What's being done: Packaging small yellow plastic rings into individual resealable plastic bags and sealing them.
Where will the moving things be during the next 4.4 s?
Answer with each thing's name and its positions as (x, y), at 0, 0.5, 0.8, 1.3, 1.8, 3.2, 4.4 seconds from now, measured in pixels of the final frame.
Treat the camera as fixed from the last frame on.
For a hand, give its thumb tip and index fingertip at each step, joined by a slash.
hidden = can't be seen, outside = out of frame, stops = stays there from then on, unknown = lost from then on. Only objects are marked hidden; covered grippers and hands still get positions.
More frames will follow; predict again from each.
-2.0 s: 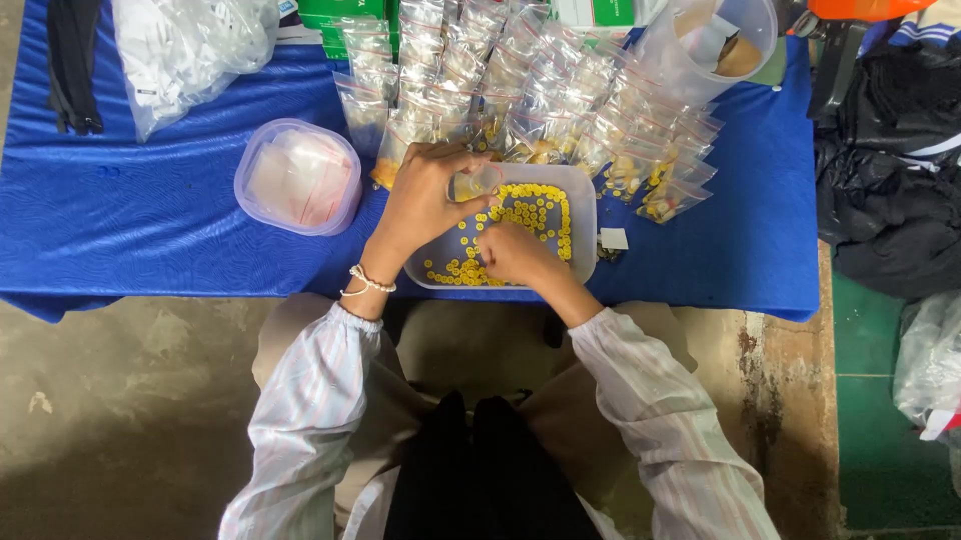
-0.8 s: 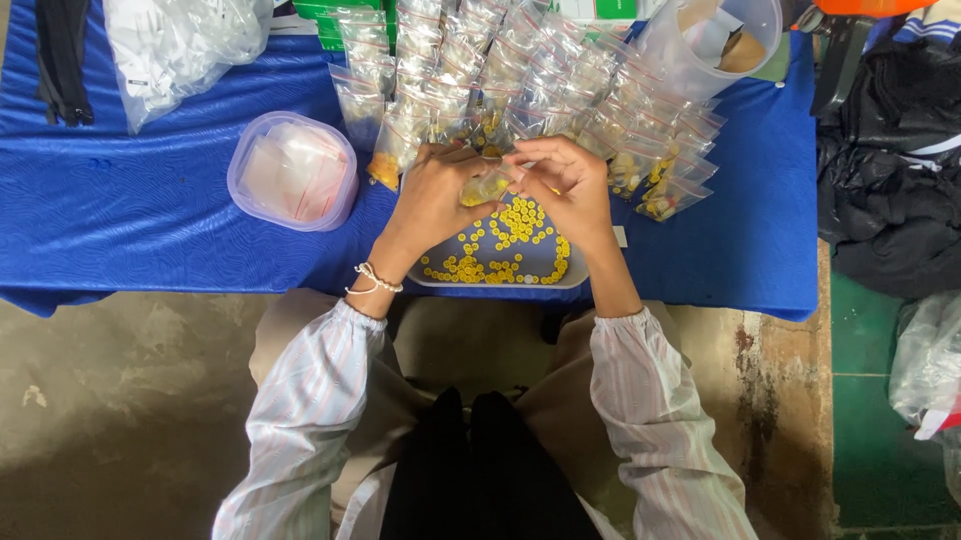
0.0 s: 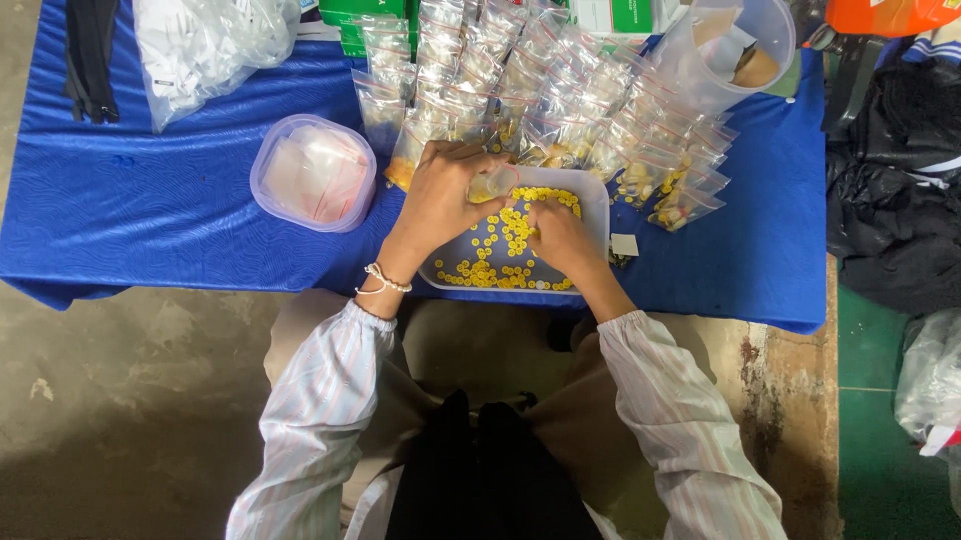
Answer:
right hand: (533, 235)/(537, 229) (536, 212)/(537, 199) (532, 186)/(539, 170) (540, 218)/(529, 190) (541, 208)/(534, 198) (519, 185)/(519, 169) (516, 222)/(507, 200)

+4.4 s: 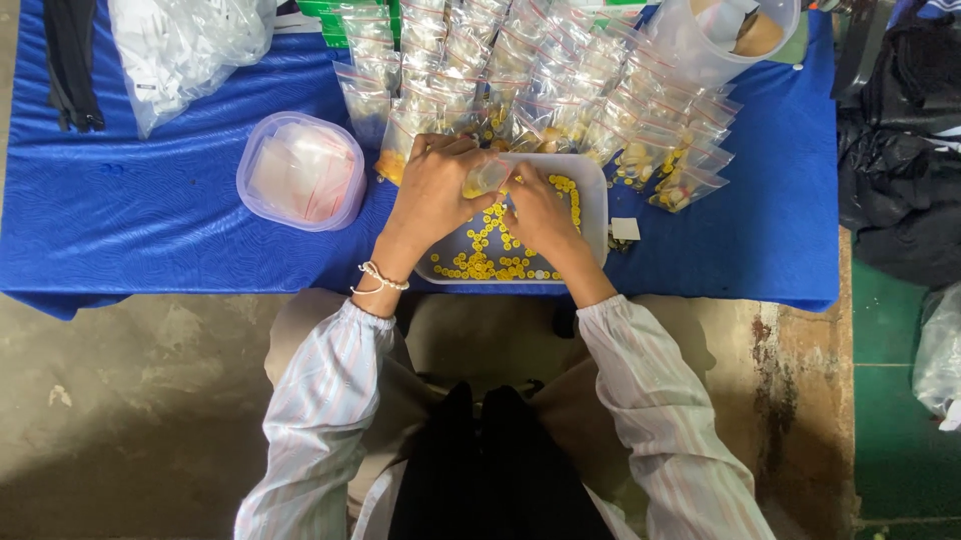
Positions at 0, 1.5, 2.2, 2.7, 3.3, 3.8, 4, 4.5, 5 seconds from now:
pinch of small yellow rings: hidden hidden hidden (498, 250) (553, 179) (529, 174) (525, 174) hidden hidden
left hand: (491, 197)/(496, 158) (500, 200)/(502, 167) (494, 195)/(495, 162) (496, 193)/(499, 158) (500, 199)/(503, 164) (511, 204)/(510, 169) (513, 205)/(512, 170) (500, 192)/(505, 155) (486, 186)/(492, 142)
right hand: (512, 210)/(501, 188) (520, 170)/(521, 152) (548, 205)/(537, 181) (489, 267)/(497, 247) (547, 190)/(544, 171) (525, 185)/(522, 164) (522, 182)/(518, 161) (530, 165)/(532, 154) (471, 273)/(466, 236)

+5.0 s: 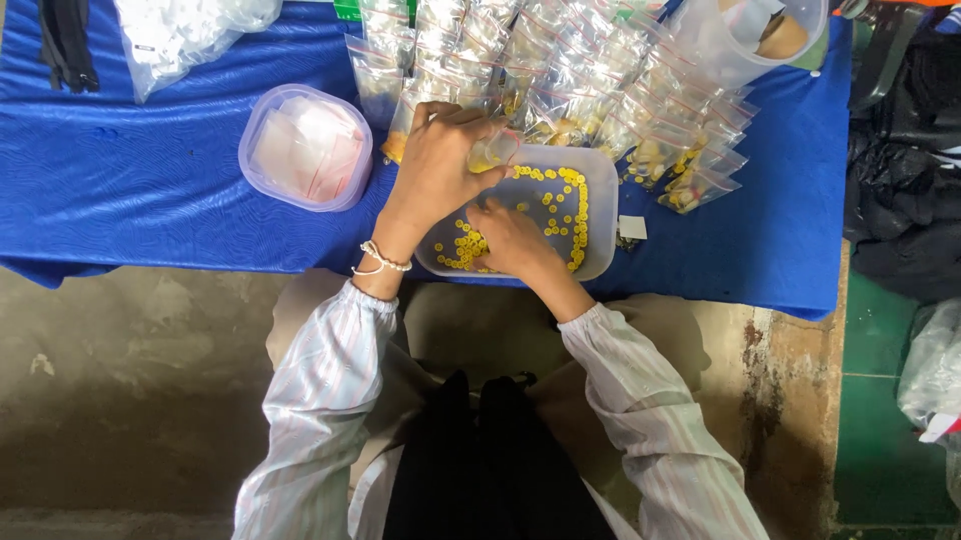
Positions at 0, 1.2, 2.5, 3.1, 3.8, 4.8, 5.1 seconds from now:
small clear zip bag of yellow rings: (493, 150) (522, 176) (520, 151) (526, 164) (540, 175) (497, 111) (493, 110)
small clear zip bag with red seal: hidden hidden hidden hidden hidden (312, 137) (300, 113)
left hand: (498, 175)/(508, 129) (525, 199)/(531, 163) (520, 146)/(516, 143) (529, 165)/(526, 159) (522, 168)/(520, 180) (322, 158)/(316, 161) (298, 131)/(296, 132)
right hand: (476, 263)/(472, 225) (536, 186)/(540, 158) (526, 184)/(532, 143) (549, 142)/(548, 147) (550, 153)/(550, 160) (511, 109)/(512, 93) (525, 117)/(533, 88)

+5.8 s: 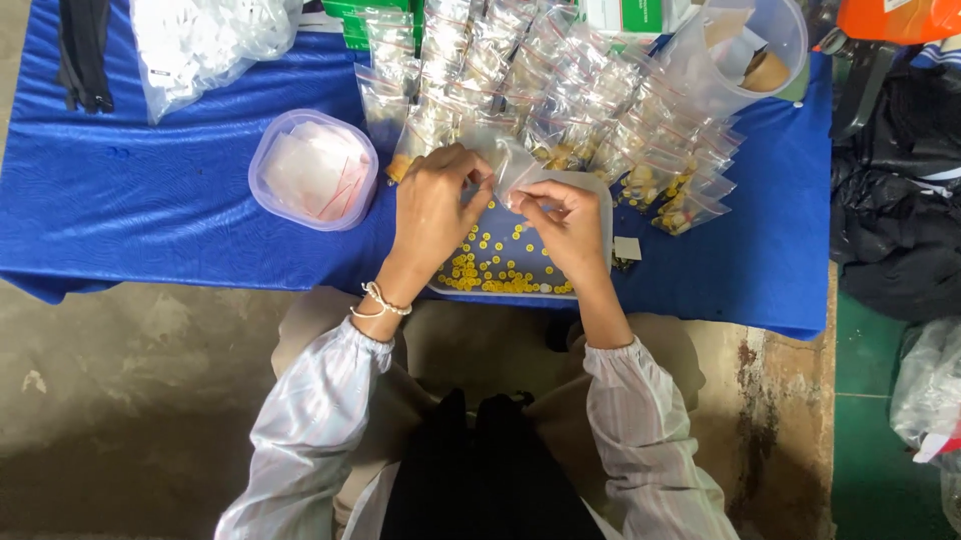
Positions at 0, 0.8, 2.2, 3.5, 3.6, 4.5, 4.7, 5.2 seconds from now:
small clear zip bag with red seal: (506, 165) (509, 164) (510, 188) (475, 172) (481, 180) (503, 191) stops
left hand: (488, 181)/(485, 182) (499, 196)/(494, 202) (512, 201)/(508, 189) (487, 194)/(490, 145) (484, 201)/(490, 160) (502, 212)/(508, 180) stops
right hand: (519, 203)/(512, 191) (537, 189)/(524, 191) (503, 209)/(503, 197) (485, 250)/(484, 249) (510, 224)/(508, 211) (551, 183)/(540, 168) (552, 237)/(555, 214) (578, 254)/(568, 233)

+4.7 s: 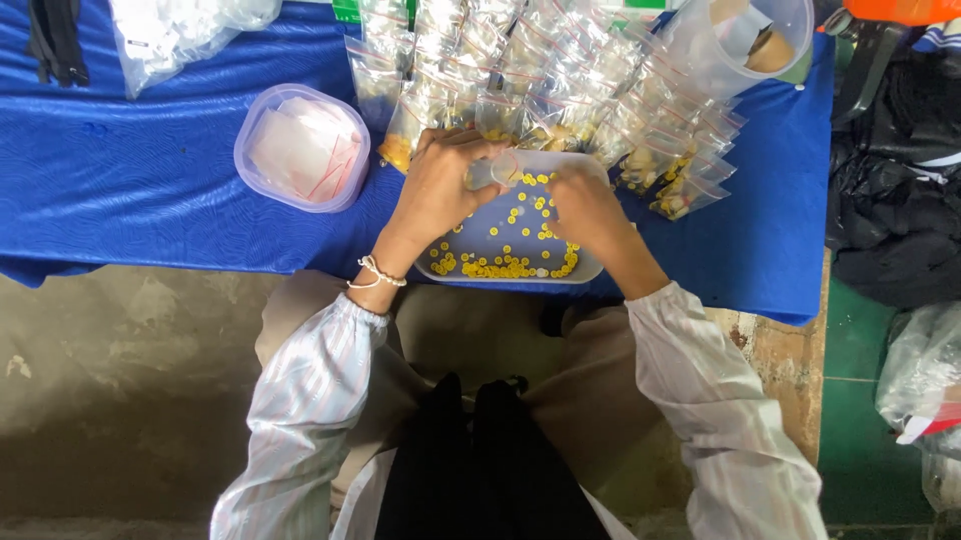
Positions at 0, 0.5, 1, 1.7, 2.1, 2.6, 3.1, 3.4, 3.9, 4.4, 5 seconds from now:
small clear zip bag with red seal: (497, 171) (495, 170) (494, 170) (503, 185) (501, 186) (499, 185) (497, 181) (476, 148) (481, 151) (489, 157) (506, 187)
pinch of small yellow rings: hidden hidden (573, 219) (524, 181) (526, 180) (528, 180) hidden hidden hidden hidden hidden
pinch of small yellow rings: hidden hidden hidden hidden hidden hidden hidden (559, 240) (554, 238) (549, 236) (534, 177)
left hand: (496, 189)/(505, 151) (492, 188)/(502, 155) (494, 187)/(498, 160) (507, 205)/(510, 176) (506, 203)/(510, 175) (504, 200)/(507, 175) (502, 200)/(504, 173) (494, 161)/(489, 124) (499, 162)/(494, 124) (498, 174)/(495, 143) (511, 206)/(512, 179)
right hand: (548, 219)/(551, 196) (574, 236)/(564, 215) (562, 234)/(565, 225) (531, 189)/(519, 173) (534, 180)/(524, 163) (529, 185)/(519, 166) (520, 176)/(512, 157) (552, 190)/(557, 180) (553, 252)/(554, 212) (539, 244)/(543, 239) (544, 182)/(545, 165)

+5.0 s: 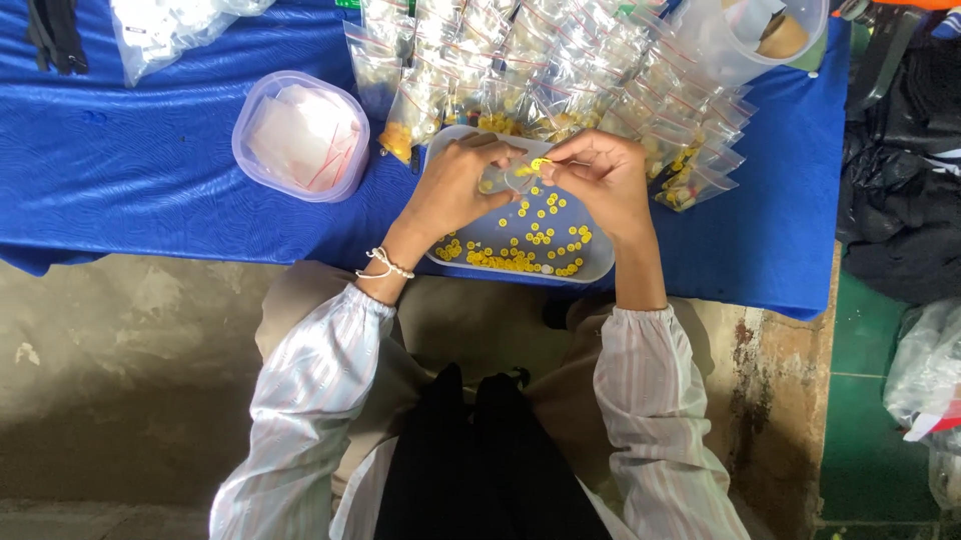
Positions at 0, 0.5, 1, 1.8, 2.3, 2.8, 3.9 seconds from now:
small clear zip bag with red seal: (509, 175) (508, 174) (481, 130) (480, 131) (481, 132) (484, 130) (514, 167)
pinch of small yellow rings: hidden hidden hidden hidden hidden (503, 249) (548, 171)
left hand: (514, 196)/(516, 167) (516, 194)/(513, 167) (491, 143)/(485, 115) (489, 148)/(486, 106) (493, 152)/(491, 107) (491, 152)/(492, 108) (510, 189)/(510, 162)
right hand: (547, 171)/(549, 154) (533, 173)/(536, 143) (476, 216)/(472, 199) (488, 243)/(526, 239) (495, 259)/(509, 247) (512, 259)/(512, 254) (536, 175)/(528, 156)

